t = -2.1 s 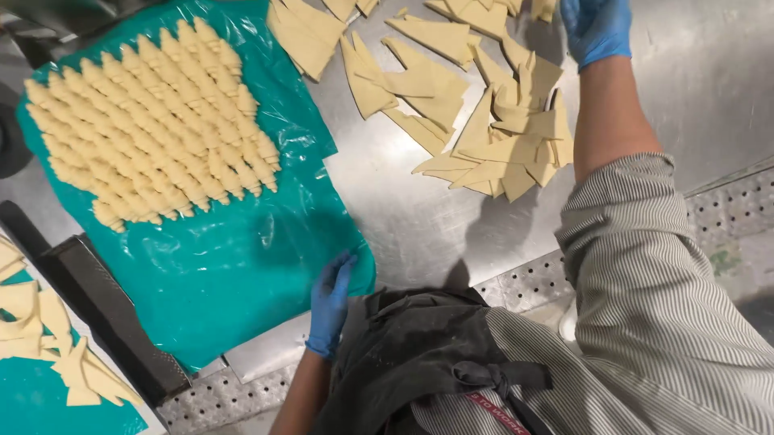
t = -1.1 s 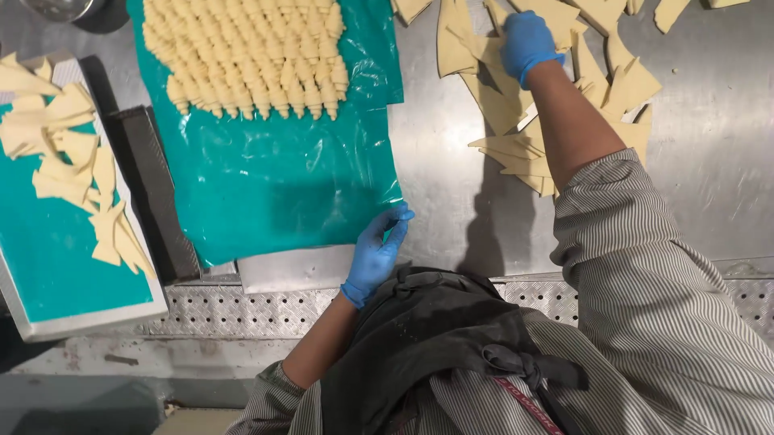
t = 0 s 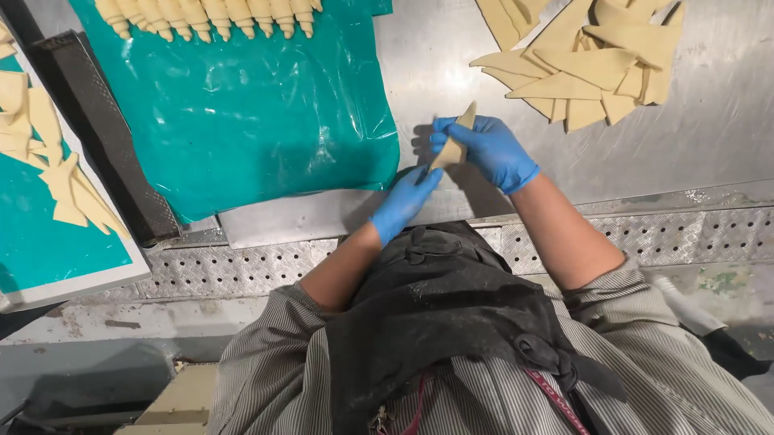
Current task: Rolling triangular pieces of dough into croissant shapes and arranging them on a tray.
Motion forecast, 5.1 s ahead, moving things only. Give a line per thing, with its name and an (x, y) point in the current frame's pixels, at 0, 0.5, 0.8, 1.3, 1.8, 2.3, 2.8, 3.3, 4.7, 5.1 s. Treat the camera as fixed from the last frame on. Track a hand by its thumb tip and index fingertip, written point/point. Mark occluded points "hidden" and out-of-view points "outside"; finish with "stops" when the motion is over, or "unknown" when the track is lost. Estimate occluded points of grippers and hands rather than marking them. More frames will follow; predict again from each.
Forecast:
dough triangle for a croissant: (453, 143) (428, 141) (428, 123) (429, 142) (428, 145) (428, 125) (423, 117) (441, 179) (429, 204) (373, 192)
left hand: (437, 174)/(442, 172) (454, 207)/(459, 166) (458, 216)/(464, 171) (419, 193)/(419, 174) (419, 210)/(427, 181) (426, 191)/(429, 158) (401, 199)/(401, 167) (421, 189)/(429, 171) (377, 204)/(382, 187) (332, 191)/(341, 177)
right hand: (449, 128)/(436, 132) (423, 107)/(414, 110) (416, 56)/(414, 62) (432, 190)/(433, 173) (430, 214)/(433, 183) (428, 188)/(432, 154) (424, 155)/(416, 131) (461, 175)/(443, 150) (437, 211)/(414, 180) (383, 198)/(364, 169)

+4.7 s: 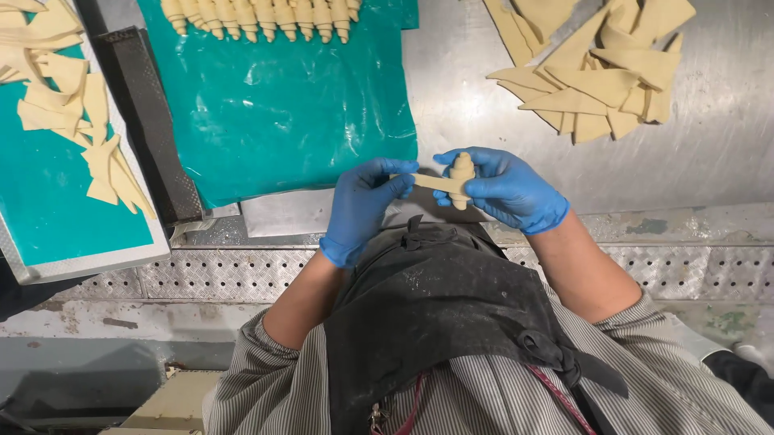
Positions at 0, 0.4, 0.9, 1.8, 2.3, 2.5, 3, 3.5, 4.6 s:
dough triangle for a croissant: (458, 181) (411, 170) (339, 125) (188, 8) (187, 24) stops
dough triangle for a croissant: (602, 85) (602, 85) (602, 85) (602, 85) (602, 85) (602, 85) (602, 85) (582, 80) (464, 145)
left hand: (409, 180)/(414, 166) (369, 166)/(377, 156) (319, 119)/(329, 114) (200, 17)/outside (194, 34)/(138, 2) (238, 76)/(194, 44) (344, 114)/(312, 80) (405, 139)/(384, 110) (480, 210)/(483, 166)
right hand: (465, 188)/(444, 162) (416, 173)/(399, 149) (339, 120)/(332, 106) (278, 79)/(280, 65) (509, 92)/(506, 72) (527, 93)/(524, 63) (551, 89)/(552, 55) (583, 92)/(593, 82) (463, 112)/(456, 114)

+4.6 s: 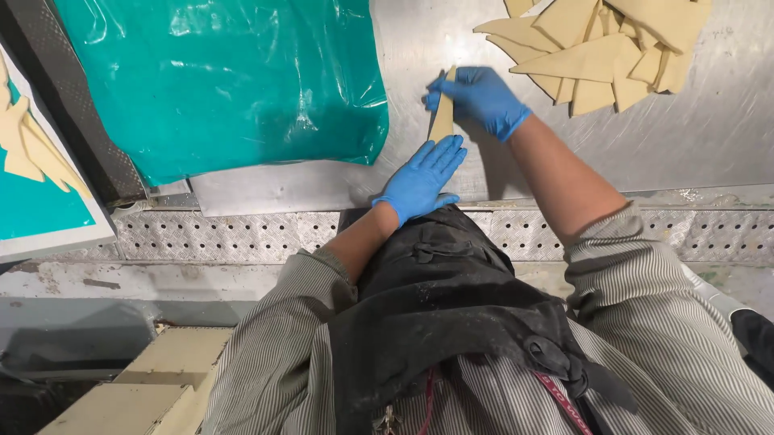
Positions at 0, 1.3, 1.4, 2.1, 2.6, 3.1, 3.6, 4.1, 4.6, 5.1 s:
dough triangle for a croissant: (443, 117) (436, 112) (435, 123) (435, 92) (445, 153) (482, 187) (482, 186) (427, 172) (235, 131) outside
left hand: (456, 196)/(461, 147) (431, 183)/(436, 144) (422, 188)/(430, 154) (408, 179)/(399, 139) (420, 169)/(429, 154) (429, 197)/(441, 177) (436, 197)/(444, 176) (372, 179)/(378, 162) (219, 125)/(209, 88) outside
right hand: (439, 84)/(431, 85) (436, 186)/(443, 148) (438, 191)/(442, 155) (427, 143)/(421, 110) (457, 157)/(440, 132) (496, 203)/(473, 167) (497, 206)/(475, 170) (426, 188)/(407, 145) (223, 135)/(208, 108) outside

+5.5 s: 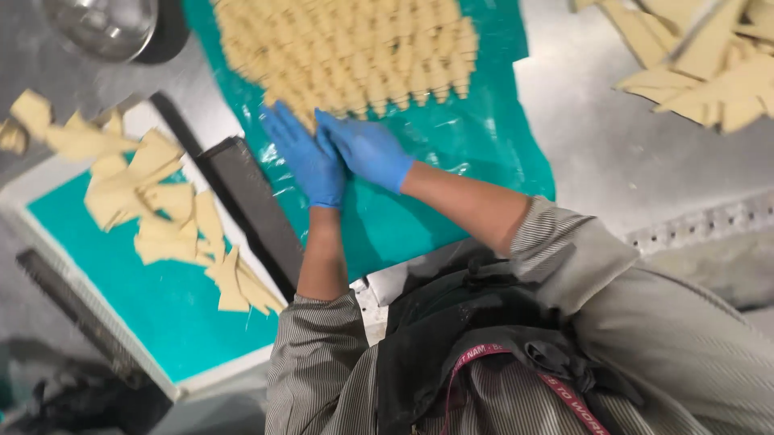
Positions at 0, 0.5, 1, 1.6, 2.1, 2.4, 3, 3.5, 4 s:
dough triangle for a croissant: (708, 42) (708, 42) (723, 32) (717, 100) (580, 211) (592, 212) (614, 168) (593, 162) (588, 164)
long flat dough triangle: hidden hidden hidden outside (670, 136) (640, 104) (742, 58) stops
left hand: (321, 124)/(278, 103) (338, 152)/(289, 143) (586, 184)/(567, 156) (671, 135)/(684, 138) (600, 215)/(595, 185) (615, 220)/(596, 194) (613, 197)/(585, 180) (621, 232)/(621, 186) (598, 223)/(594, 192)
right hand: (339, 134)/(328, 113) (675, 80)/(695, 50) (716, 61)/(721, 54) (768, 104)/(765, 91) (633, 115)/(627, 91) (627, 87)/(621, 76) (637, 168)/(615, 168) (599, 123)/(583, 125) (612, 164)/(613, 149)

